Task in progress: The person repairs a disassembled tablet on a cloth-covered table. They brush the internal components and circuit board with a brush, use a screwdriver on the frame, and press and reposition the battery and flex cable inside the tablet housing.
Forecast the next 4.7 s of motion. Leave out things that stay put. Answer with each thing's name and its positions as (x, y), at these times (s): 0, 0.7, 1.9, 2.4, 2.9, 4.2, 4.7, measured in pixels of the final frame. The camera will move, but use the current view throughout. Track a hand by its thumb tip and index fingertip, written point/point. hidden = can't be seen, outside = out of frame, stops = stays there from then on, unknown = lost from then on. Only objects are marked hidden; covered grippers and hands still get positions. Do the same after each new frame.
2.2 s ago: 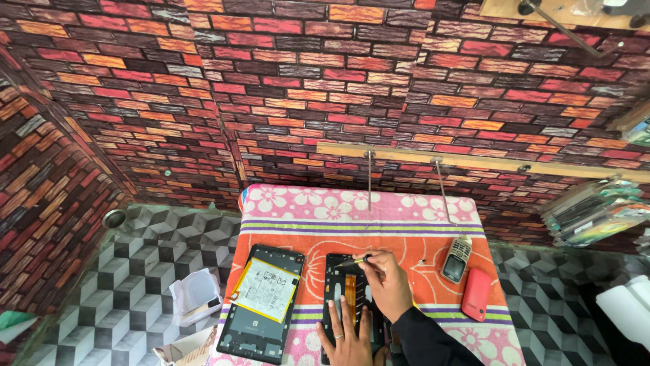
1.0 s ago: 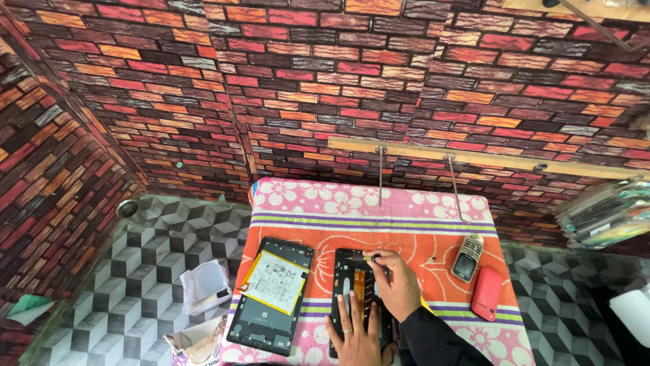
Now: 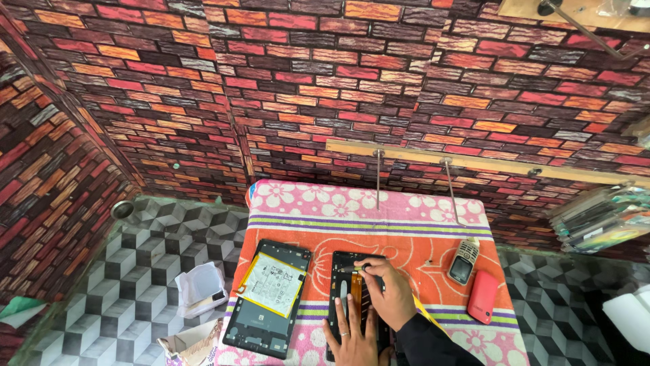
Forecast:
black and yellow screwdriver: (362, 267) (362, 266) (349, 262) (382, 245) (430, 280) stops
yellow toothbrush: (424, 309) (424, 309) (424, 309) (424, 309) (424, 309) (377, 271) (375, 262)
orange flex cable: (356, 291) (356, 291) (356, 291) (356, 291) (356, 291) (349, 312) (350, 311)
left hand: (393, 352)/(372, 302) (392, 352)/(371, 305) (386, 320)/(370, 294) (398, 356)/(375, 302) (390, 357)/(368, 308) (369, 354)/(353, 310) (380, 359)/(355, 305)
right hand: (363, 273)/(372, 271) (364, 272)/(372, 269) (350, 268)/(361, 255) (382, 247)/(396, 234) (431, 281)/(415, 250) (389, 281)/(388, 270) (384, 270)/(380, 260)

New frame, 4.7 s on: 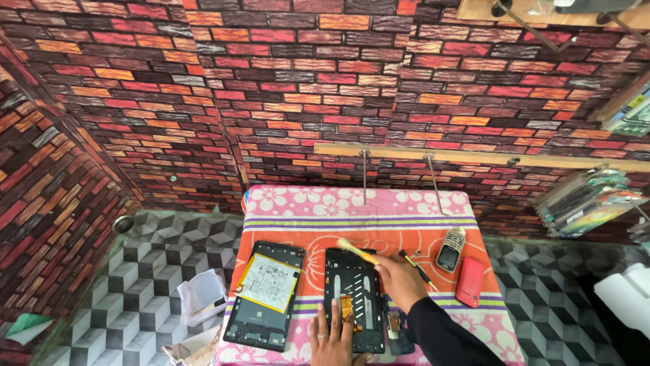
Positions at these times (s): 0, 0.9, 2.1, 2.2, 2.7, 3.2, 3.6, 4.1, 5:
yellow toothbrush: (368, 257) (397, 263) (372, 265) (384, 265) (400, 265) (416, 333) (373, 342) (358, 310) (362, 266)
orange flex cable: (346, 306) (346, 310) (349, 314) (349, 314) (353, 318) (348, 294) stops
left hand: (379, 353)/(352, 301) (368, 354)/(346, 313) (364, 357)/(347, 330) (366, 356)/(348, 330) (363, 354)/(351, 315) (338, 346)/(323, 294) (327, 343)/(315, 295) (327, 349)/(309, 299) outside/(315, 321)
right hand: (378, 265)/(374, 256) (408, 274)/(409, 271) (386, 280)/(373, 263) (394, 278)/(384, 258) (408, 274)/(402, 256) (432, 339)/(416, 329) (390, 342)/(377, 333) (368, 306)/(364, 301) (371, 275)/(368, 265)

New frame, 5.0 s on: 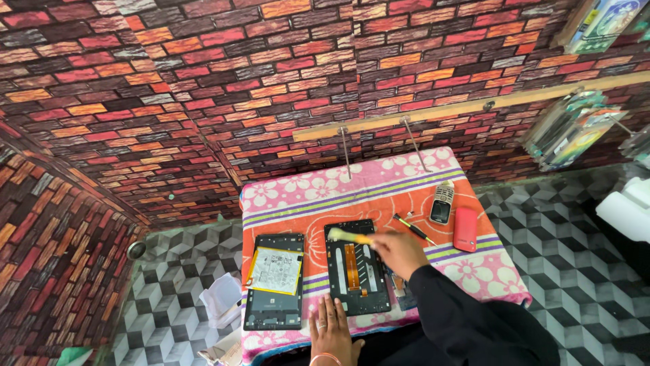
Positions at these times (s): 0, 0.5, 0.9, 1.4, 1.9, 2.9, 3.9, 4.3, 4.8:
yellow toothbrush: (363, 239) (380, 237) (415, 287) (380, 285) (378, 279) (405, 223) (394, 232) stops
tablet circuit board: (401, 288) (401, 288) (401, 288) (401, 288) (401, 288) (401, 288) (401, 288) (401, 284) (403, 257)
orange flex cable: (351, 267) (351, 267) (351, 267) (351, 267) (351, 267) hidden (347, 281) stops
left hand: (363, 345)/(334, 300) (347, 324)/(339, 306) (353, 322)/(335, 294) (352, 319)/(336, 300) (354, 323)/(339, 304) (357, 272)/(345, 246) (333, 283)/(336, 279) (335, 283)/(339, 274) (339, 276)/(343, 274)
right hand: (375, 246)/(371, 237) (392, 241)/(390, 234) (431, 284)/(422, 284) (387, 282)/(382, 279) (390, 276)/(380, 271) (418, 238)/(410, 224) (415, 262)/(414, 255) (406, 305)/(411, 283) (419, 264)/(422, 250)

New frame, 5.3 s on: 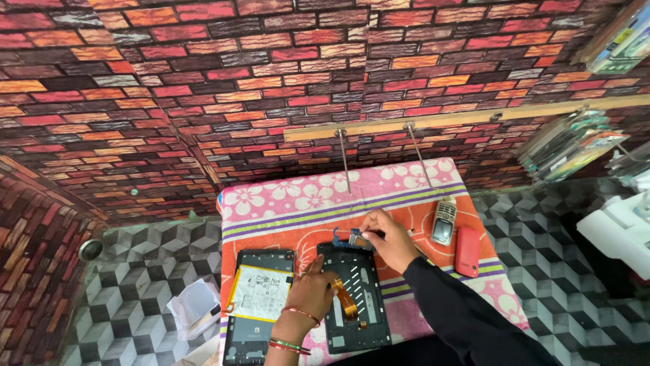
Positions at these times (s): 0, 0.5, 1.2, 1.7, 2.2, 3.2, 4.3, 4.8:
tablet circuit board: (355, 241) (343, 252) (346, 254) (346, 254) (346, 254) (338, 253) (345, 253) (347, 254)
left hand: (333, 291)/(335, 280) (326, 299)/(338, 290) (311, 288)/(328, 277) (320, 284)/(329, 282) (323, 287)/(330, 287) (324, 290)/(330, 285) (336, 285)/(339, 257) (337, 279)/(338, 261)
right hand: (365, 234)/(366, 226) (353, 243)/(347, 232) (373, 256)/(367, 243) (371, 261)/(368, 240) (371, 258)/(365, 242) (358, 266)/(341, 248) (370, 278)/(353, 258) (406, 257)/(410, 258)

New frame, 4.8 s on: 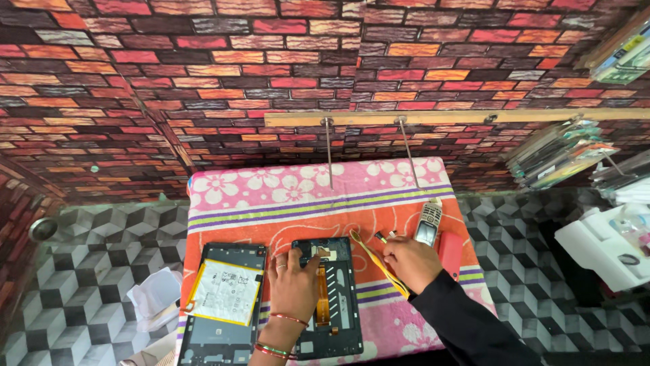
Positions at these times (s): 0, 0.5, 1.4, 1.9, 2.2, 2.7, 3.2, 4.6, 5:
black and yellow screwdriver: (382, 239) (382, 239) (382, 239) (382, 239) (382, 239) (382, 239) (376, 244) (323, 269) (317, 270)
right hand: (386, 257)/(390, 258) (363, 250)/(364, 248) (344, 256)/(344, 256) (353, 260)/(345, 258) (354, 265)/(346, 261) (365, 275)/(354, 265) (388, 240)/(385, 214) (342, 254)/(357, 236) (343, 250)/(347, 235)

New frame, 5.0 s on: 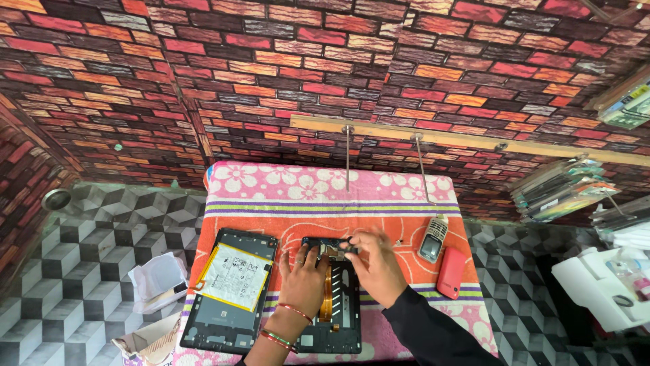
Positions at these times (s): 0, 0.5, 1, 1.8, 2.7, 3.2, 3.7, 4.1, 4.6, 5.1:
black and yellow screwdriver: (348, 244) (354, 239) (348, 243) (355, 241) (357, 241) (359, 244) (389, 243) (380, 252) (366, 235) (370, 231)
right hand: (347, 255)/(353, 240) (349, 248)/(360, 232) (347, 253)/(352, 231) (345, 251)/(362, 230) (358, 249)/(365, 232) (348, 251)/(367, 235) (396, 254)/(391, 253) (382, 271)/(385, 269) (367, 258)/(370, 254) (368, 248)/(372, 247)

